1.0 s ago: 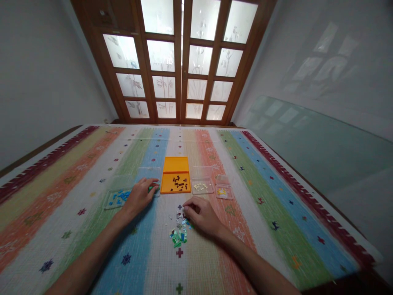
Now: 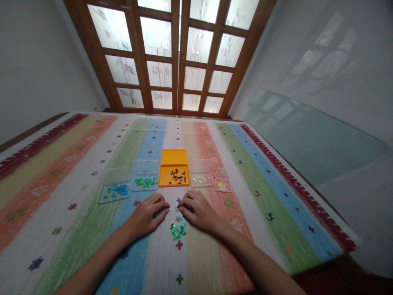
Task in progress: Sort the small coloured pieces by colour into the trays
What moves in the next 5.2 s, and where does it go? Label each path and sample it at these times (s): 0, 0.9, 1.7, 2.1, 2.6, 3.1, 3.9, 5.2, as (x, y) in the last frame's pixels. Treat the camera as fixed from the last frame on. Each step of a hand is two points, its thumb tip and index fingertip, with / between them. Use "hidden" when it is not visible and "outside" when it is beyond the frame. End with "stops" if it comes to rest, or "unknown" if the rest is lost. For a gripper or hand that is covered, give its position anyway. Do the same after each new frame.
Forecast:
small dark brown piece: hidden (180, 193) (172, 189) (165, 178) (166, 174) (167, 173) (167, 175) hidden
small dark brown piece: hidden (170, 210) (170, 210) (170, 210) (170, 210) (170, 210) (170, 210) (172, 178)
left hand: (167, 210)/(169, 211) (167, 208)/(169, 212) (167, 209)/(168, 212) (167, 208)/(169, 212) (167, 209)/(168, 212) (167, 209)/(168, 212) (167, 209)/(168, 212) (161, 205)/(166, 202)
right hand: (180, 208)/(178, 209) (180, 192)/(182, 195) (173, 189)/(171, 188) (165, 178)/(161, 177) (168, 174)/(164, 174) (169, 173)/(164, 174) (171, 175)/(165, 176) (174, 179)/(172, 180)

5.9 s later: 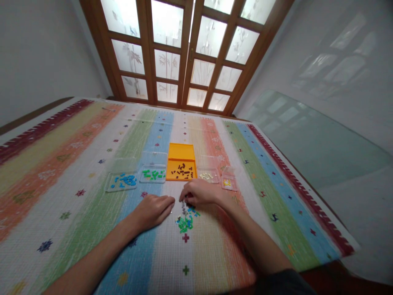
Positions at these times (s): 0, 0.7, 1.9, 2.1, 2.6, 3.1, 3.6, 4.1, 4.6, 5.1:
small dark brown piece: hidden hidden (183, 205) (183, 195) (188, 173) hidden hidden hidden hidden hidden
right hand: (187, 200)/(179, 203) (186, 176)/(181, 177) (188, 205)/(183, 207) (188, 196)/(185, 195) (190, 174)/(187, 174) (197, 200)/(191, 200) (195, 196)/(193, 197) (187, 173)/(186, 175) (184, 198)/(180, 201) (177, 208)/(178, 209)

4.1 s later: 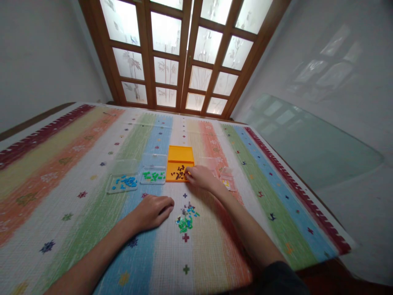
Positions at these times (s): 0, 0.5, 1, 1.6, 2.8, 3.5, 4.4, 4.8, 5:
small white piece: hidden (175, 203) (178, 206) (210, 177) hidden hidden hidden hidden hidden
small white piece: hidden hidden hidden hidden (176, 216) (191, 195) (209, 176) hidden hidden
left hand: (171, 208)/(171, 210) (173, 204)/(175, 205) (175, 206)/(175, 206) (177, 208)/(171, 212) (174, 222)/(174, 221) (175, 216)/(179, 218) (177, 211)/(179, 213) (176, 205)/(179, 204) (177, 206)/(179, 205)
right hand: (186, 175)/(186, 177) (183, 199)/(180, 202) (177, 208)/(178, 209) (212, 178)/(209, 180) (182, 218)/(175, 219) (194, 194)/(192, 196) (211, 178)/(207, 178) (182, 206)/(179, 204) (181, 207)/(178, 206)

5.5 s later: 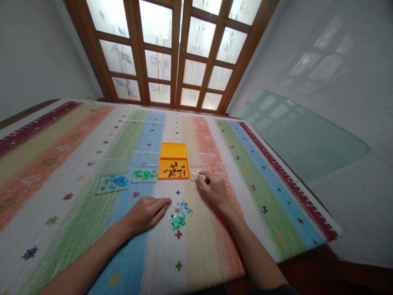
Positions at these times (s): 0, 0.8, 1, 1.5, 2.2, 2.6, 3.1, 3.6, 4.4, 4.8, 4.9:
right hand: (200, 177)/(197, 175) (193, 191)/(188, 189) (189, 199)/(179, 199) (188, 205)/(180, 204) (187, 202)/(182, 203) (186, 204)/(182, 204) (186, 202)/(183, 203) (193, 201)/(188, 200) (192, 202)/(189, 202) (191, 201)/(187, 200) (190, 201)/(186, 199)

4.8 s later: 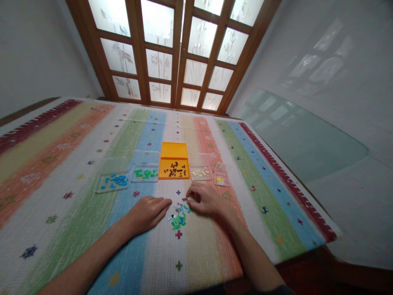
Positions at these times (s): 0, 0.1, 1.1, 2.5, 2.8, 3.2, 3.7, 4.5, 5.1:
small dark brown piece: (184, 199) (184, 199) (184, 199) (184, 172) hidden hidden hidden hidden hidden
small blue piece: hidden hidden hidden hidden hidden hidden (171, 215) (131, 173) (116, 174)
left hand: (168, 207)/(171, 207) (168, 207)/(171, 207) (168, 207)/(171, 208) (167, 207)/(170, 207) (167, 208)/(171, 208) (169, 212)/(175, 212) (169, 219)/(169, 222) (128, 176)/(129, 176) (116, 175)/(115, 177)
right hand: (191, 201)/(187, 200) (190, 201)/(186, 199) (188, 201)/(186, 202) (186, 175)/(183, 174) (184, 203)/(179, 204) (187, 209)/(180, 209) (186, 212)/(180, 211) (186, 212)/(181, 211) (184, 209)/(180, 209)

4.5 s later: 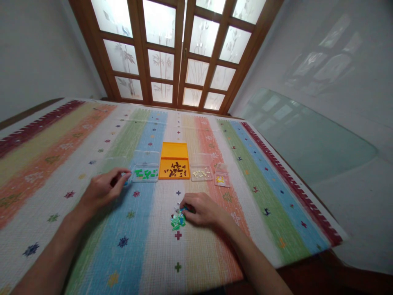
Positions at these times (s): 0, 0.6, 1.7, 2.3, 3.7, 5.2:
small blue piece: (131, 173) (116, 174) hidden hidden hidden hidden
small blue piece: hidden hidden (166, 198) (106, 173) hidden hidden
left hand: (128, 176)/(129, 176) (116, 175)/(115, 176) (161, 201)/(164, 200) (102, 173)/(102, 174) (127, 181)/(132, 178) (170, 213)/(174, 213)
right hand: (186, 212)/(181, 212) (184, 210)/(180, 210) (186, 202)/(183, 200) (188, 211)/(189, 211) (189, 208)/(182, 208) (177, 211)/(172, 209)

